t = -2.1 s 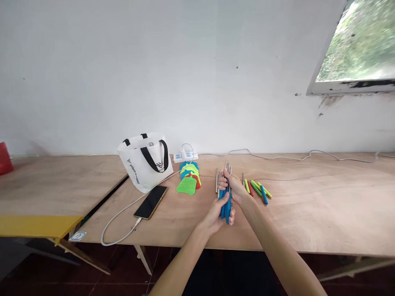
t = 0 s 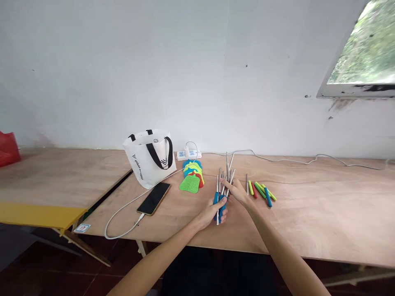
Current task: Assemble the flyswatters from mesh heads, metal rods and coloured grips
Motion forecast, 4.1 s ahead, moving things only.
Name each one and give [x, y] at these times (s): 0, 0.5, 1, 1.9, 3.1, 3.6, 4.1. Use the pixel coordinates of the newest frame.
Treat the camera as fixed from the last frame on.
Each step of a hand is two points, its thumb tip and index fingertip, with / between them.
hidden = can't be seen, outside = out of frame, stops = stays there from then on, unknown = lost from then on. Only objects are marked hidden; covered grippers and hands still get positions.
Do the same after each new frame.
bunch of blue grips: [220, 206] [220, 205] [221, 204] [221, 191] [232, 198] [220, 213] [223, 198]
bunch of metal rods: [228, 176] [228, 177] [227, 173] [239, 160] [253, 162] [280, 161] [235, 179]
left hand: [228, 197]/[230, 203] [228, 196]/[228, 202] [228, 193]/[227, 203] [231, 190]/[228, 198] [244, 194]/[240, 204] [230, 211]/[228, 220] [232, 193]/[228, 201]
right hand: [218, 181]/[225, 190] [221, 176]/[218, 182] [223, 169]/[224, 180] [241, 150]/[240, 149] [258, 149]/[251, 159] [278, 148]/[275, 159] [228, 172]/[229, 181]

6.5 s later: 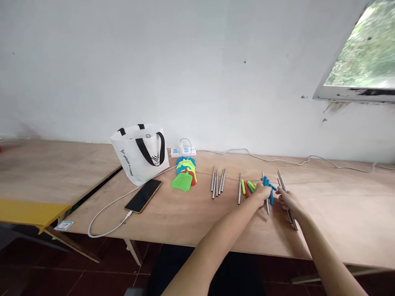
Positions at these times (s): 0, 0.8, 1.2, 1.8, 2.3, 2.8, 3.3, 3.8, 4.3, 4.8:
bunch of blue grips: [252, 195] [274, 197] [274, 197] [274, 197] [274, 197] [271, 194] [273, 195] stops
bunch of metal rods: [286, 199] [290, 192] [234, 177] [224, 188] [226, 188] [226, 181] [224, 185] [224, 183] [211, 182] [211, 183]
right hand: [275, 184]/[278, 193] [277, 178]/[285, 190] [231, 168]/[228, 176] [224, 180]/[229, 173] [242, 181]/[239, 177] [272, 197]/[272, 196] [253, 200]/[249, 195] [228, 185]/[227, 187] [216, 178]/[213, 178] [214, 173]/[212, 169]

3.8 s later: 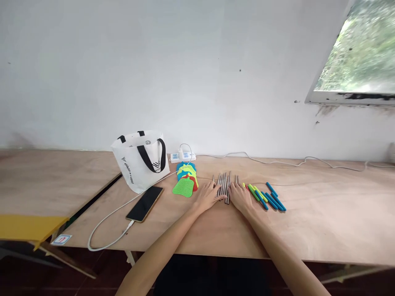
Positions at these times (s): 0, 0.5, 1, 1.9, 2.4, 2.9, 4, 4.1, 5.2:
bunch of metal rods: [226, 187] [213, 187] stops
left hand: [227, 196]/[222, 188] [223, 202]/[217, 183] [222, 204]/[218, 187] [222, 207]/[220, 189] [221, 204]/[220, 190] [222, 205]/[219, 194] [226, 203]/[225, 194] stops
right hand: [230, 189]/[228, 191] [217, 182]/[214, 182] [215, 177]/[213, 174] [214, 174]/[211, 173] [222, 177]/[220, 173] [218, 176]/[216, 173] [211, 173]/[212, 169] [211, 172]/[212, 169] [212, 169]/[214, 167]

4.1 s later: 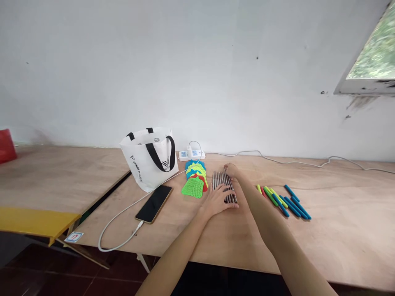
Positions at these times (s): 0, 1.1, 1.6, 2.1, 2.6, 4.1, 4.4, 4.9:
green grip: [270, 197] [270, 197] [270, 197] [270, 197] [270, 197] [266, 200] [261, 198] hidden
yellow grip: [259, 189] [259, 189] [259, 189] [259, 189] [259, 189] [250, 188] [247, 184] [259, 192]
blue grip: [281, 206] [281, 206] [281, 206] hidden hidden hidden hidden [272, 200]
left hand: [240, 206]/[236, 196] [238, 206]/[238, 198] [238, 205]/[238, 198] [236, 200]/[235, 192] [257, 204]/[259, 196] [255, 198]/[254, 196] [251, 192]/[250, 187] [263, 198]/[262, 197]
right hand: [221, 171]/[223, 168] [222, 168]/[225, 166] [223, 171]/[225, 169] [246, 178]/[243, 176] [279, 206]/[275, 202] [266, 200]/[263, 194] [262, 201]/[259, 197] [272, 203]/[267, 196]

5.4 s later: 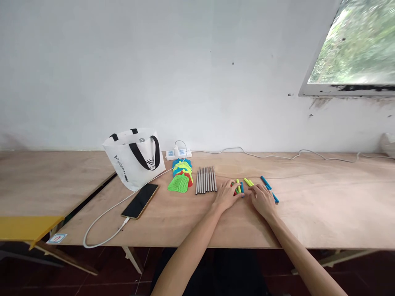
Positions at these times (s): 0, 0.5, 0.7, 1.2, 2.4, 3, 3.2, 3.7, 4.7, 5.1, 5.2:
bunch of blue grips: [268, 188] [265, 183] [268, 189] [267, 191] [257, 189] [253, 187] [252, 189] [253, 190] [256, 192] stops
pair of yellow grips: [249, 183] [251, 185] [248, 187] [244, 188] [249, 191] stops
left hand: [245, 195]/[242, 186] [246, 197]/[244, 189] [246, 197]/[246, 190] [249, 202]/[244, 185] [257, 197]/[253, 182] [253, 193]/[252, 183] [254, 193]/[252, 184] [260, 199]/[253, 180] [187, 184]/[181, 174] stops
right hand: [254, 191]/[249, 189] [254, 189]/[253, 186] [250, 190]/[247, 187] [265, 191]/[263, 183] [258, 189]/[252, 182] [252, 185]/[248, 184] [251, 183]/[247, 183] [253, 180]/[248, 182] [263, 181]/[259, 177] stops

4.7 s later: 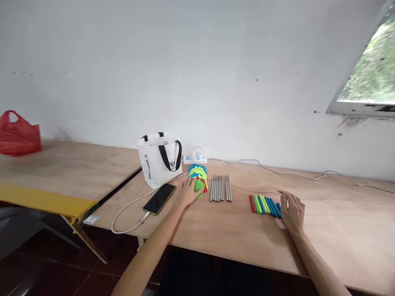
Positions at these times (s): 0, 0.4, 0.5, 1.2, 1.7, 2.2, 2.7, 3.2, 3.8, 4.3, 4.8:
green mesh head: [196, 188] [196, 189] [195, 187] [180, 210] [184, 214] [182, 210] stops
red mesh head: [204, 186] [205, 190] [204, 189] [173, 225] [167, 213] [168, 216] stops
pair of metal rods: [228, 188] [228, 188] [228, 188] [228, 188] [228, 188] [228, 188] [230, 189] [237, 203] [223, 223] [223, 219] [223, 218]
left hand: [202, 188]/[197, 178] [204, 191]/[195, 178] [203, 190]/[195, 176] [178, 204]/[182, 199] [188, 204]/[195, 198] [209, 205]/[206, 214] [216, 215]/[214, 220] [216, 215]/[214, 220] [224, 225]/[222, 220] [220, 220]/[220, 217] [219, 219]/[220, 217]
right hand: [282, 198]/[277, 192] [282, 198]/[278, 191] [282, 198]/[278, 191] [251, 214]/[244, 205] [234, 223]/[227, 220] [230, 197]/[228, 193] [231, 200]/[230, 200] [244, 223]/[238, 219] [238, 227]/[231, 225] [246, 215]/[249, 206] [249, 214]/[247, 214]

